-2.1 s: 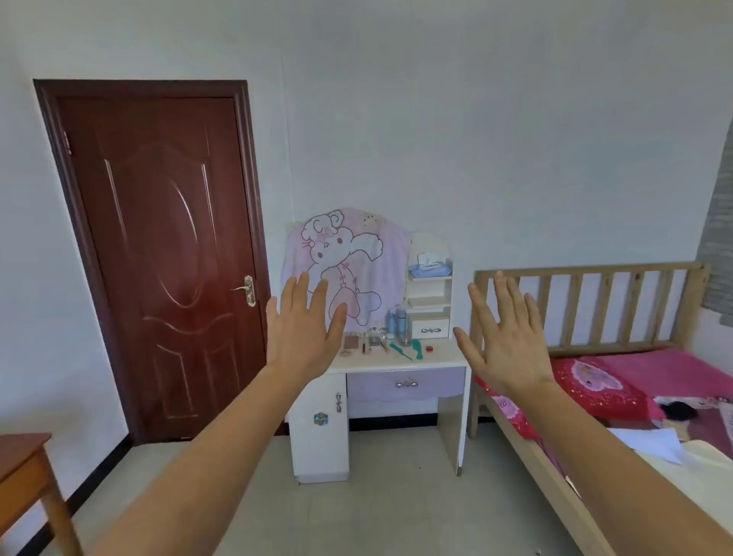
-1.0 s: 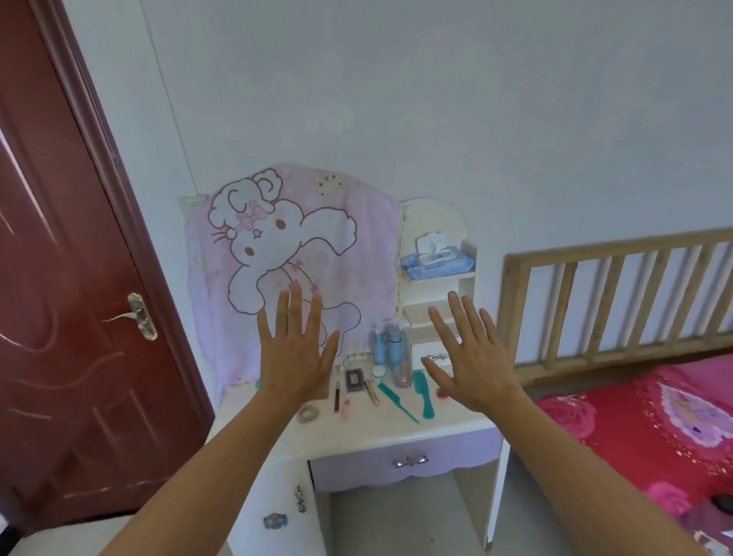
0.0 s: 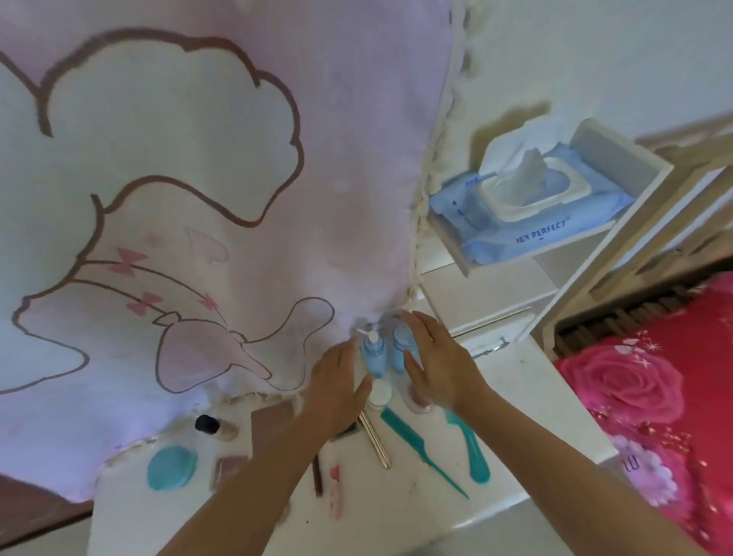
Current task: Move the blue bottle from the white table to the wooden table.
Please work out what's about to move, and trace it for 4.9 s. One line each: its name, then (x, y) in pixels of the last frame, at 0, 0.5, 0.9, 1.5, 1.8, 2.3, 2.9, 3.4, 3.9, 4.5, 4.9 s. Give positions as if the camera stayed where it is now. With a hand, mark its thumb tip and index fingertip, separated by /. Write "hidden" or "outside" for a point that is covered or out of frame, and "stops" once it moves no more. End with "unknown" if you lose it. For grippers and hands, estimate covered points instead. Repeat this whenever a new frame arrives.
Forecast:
blue pump bottle: (373, 354) (375, 352) (350, 360) outside hidden hidden hidden hidden hidden hidden hidden
blue bottle with flat cap: (402, 345) (404, 346) (397, 341) outside hidden hidden hidden hidden hidden hidden hidden
left hand: (369, 373)/(352, 334) (383, 365)/(369, 342) (365, 371)/(346, 353) outside unknown
right hand: (405, 351)/(403, 314) (395, 356)/(397, 322) (392, 355)/(388, 319) outside/(279, 543) unknown

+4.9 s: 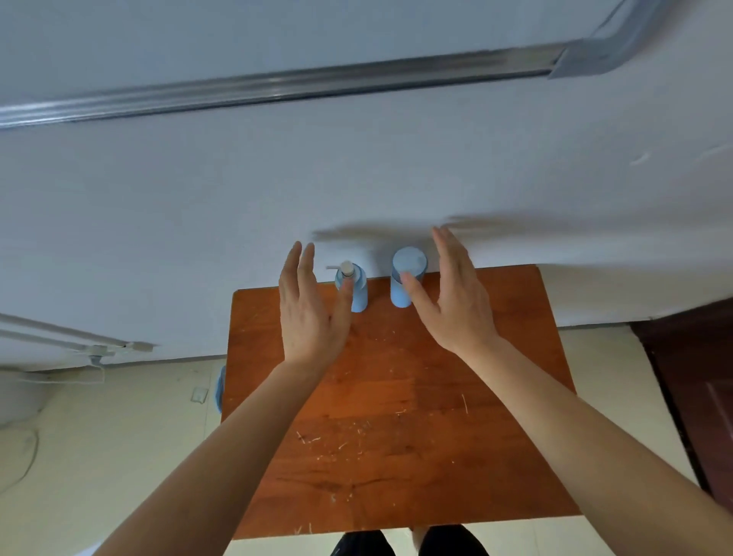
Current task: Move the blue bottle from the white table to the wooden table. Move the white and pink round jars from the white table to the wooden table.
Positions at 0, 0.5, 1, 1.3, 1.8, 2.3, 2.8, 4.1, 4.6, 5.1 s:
left hand: (350, 277)/(310, 244) (380, 230)/(344, 120) unknown
right hand: (406, 271)/(438, 224) (606, 228)/outside unknown

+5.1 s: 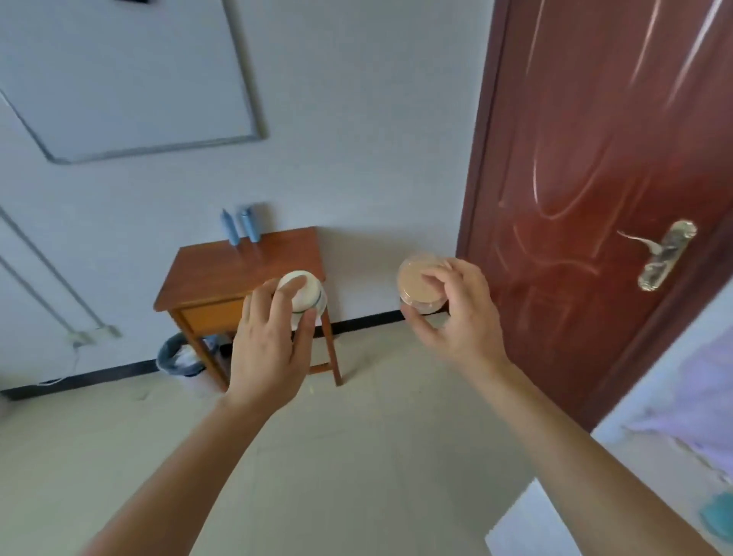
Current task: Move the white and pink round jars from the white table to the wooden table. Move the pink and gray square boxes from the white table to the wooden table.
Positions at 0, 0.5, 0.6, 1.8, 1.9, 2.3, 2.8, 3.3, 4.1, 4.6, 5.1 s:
small white round jar: (302, 293) (214, 243) (219, 227) (202, 207) (207, 218) (219, 241) stops
pink round jar: (423, 284) (285, 230) (282, 216) (252, 199) (257, 209) (269, 234) stops
left hand: (309, 309)/(299, 282) (217, 249)/(209, 237) (224, 231)/(216, 222) (202, 207)/(198, 201) (207, 217)/(203, 212) (220, 239)/(216, 237) (223, 237)/(218, 235) (211, 182)/(204, 171) (343, 204)/(360, 178) (476, 418)/(541, 367) outside
right hand: (408, 306)/(427, 273) (273, 245)/(286, 221) (272, 228)/(283, 207) (242, 202)/(252, 189) (247, 212)/(257, 200) (261, 236)/(268, 227) (266, 238)/(272, 228) (259, 182)/(268, 170) (359, 254)/(386, 236) (476, 535)/outside outside

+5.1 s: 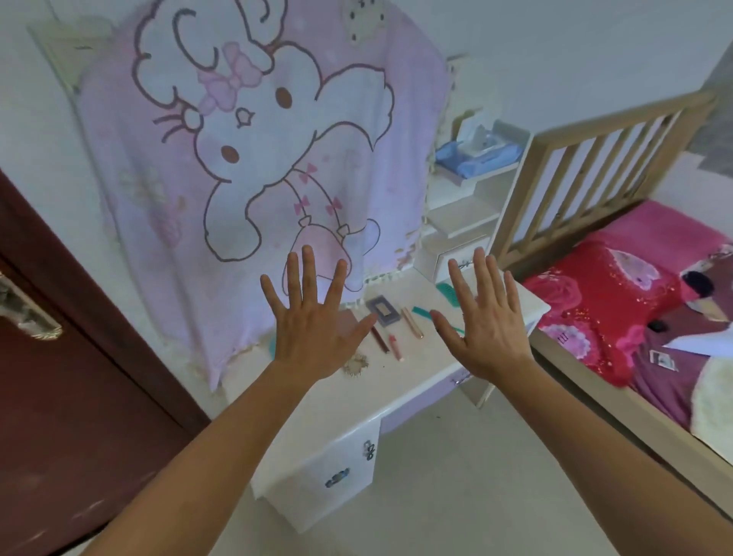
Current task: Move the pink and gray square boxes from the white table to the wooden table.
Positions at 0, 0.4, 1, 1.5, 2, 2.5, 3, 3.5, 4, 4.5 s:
pink flat rectangular box: (346, 323) (346, 323) (346, 323) (342, 322) (339, 287) (242, 386) hidden hidden hidden hidden
gray flat rectangular box: (384, 311) (384, 311) (384, 311) (379, 307) (381, 277) (278, 323) hidden hidden hidden hidden
left hand: (370, 314)/(336, 261) (379, 290)/(354, 258) (368, 317)/(340, 310) (359, 326)/(341, 315) (358, 296)/(341, 281) (270, 393)/(241, 366) unknown
right hand: (435, 308)/(456, 260) (419, 277)/(430, 244) (387, 304)/(381, 289) (380, 316)/(381, 304) (388, 286)/(380, 268) (301, 336)/(278, 316) unknown

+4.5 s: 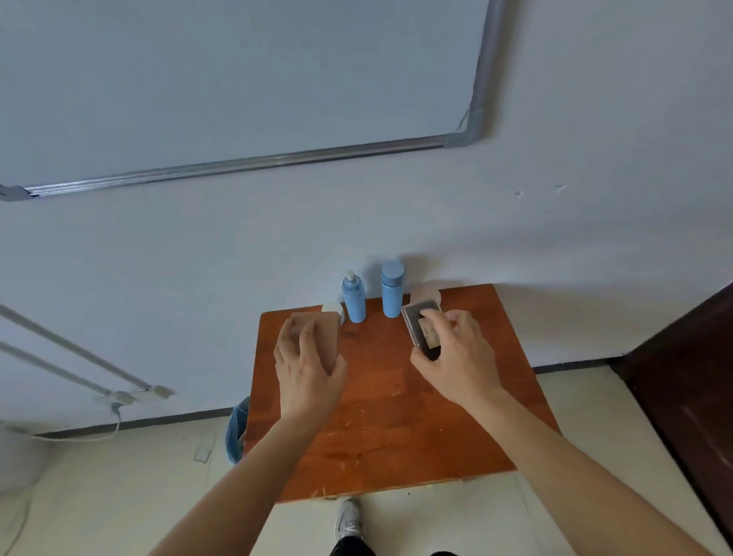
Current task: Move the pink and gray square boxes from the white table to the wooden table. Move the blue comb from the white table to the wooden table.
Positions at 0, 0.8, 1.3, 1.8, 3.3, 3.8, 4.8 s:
pink flat rectangular box: (316, 339) (307, 361) (305, 370) stops
gray flat rectangular box: (425, 328) (354, 353) (357, 361) stops
left hand: (340, 355)/(313, 319) (321, 360)/(312, 348) (315, 271)/(305, 241) (528, 259)/(533, 198) unknown
right hand: (414, 350)/(426, 315) (340, 366)/(355, 343) (375, 271)/(386, 241) (688, 322)/outside unknown

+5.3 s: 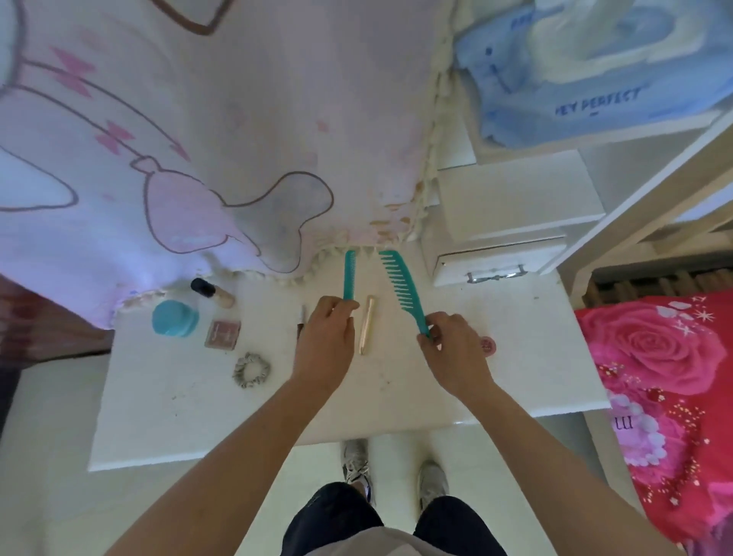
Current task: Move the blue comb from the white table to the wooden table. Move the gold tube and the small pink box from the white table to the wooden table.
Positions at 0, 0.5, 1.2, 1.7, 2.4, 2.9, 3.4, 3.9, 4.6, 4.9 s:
teal thin tail comb: (349, 281) outside hidden hidden outside outside outside outside hidden hidden
teal wide-tooth comb: (405, 292) (73, 417) hidden hidden outside outside outside outside hidden hidden
left hand: (348, 320)/(354, 306) outside unknown
right hand: (422, 333)/(422, 323) (130, 460)/(114, 454) unknown

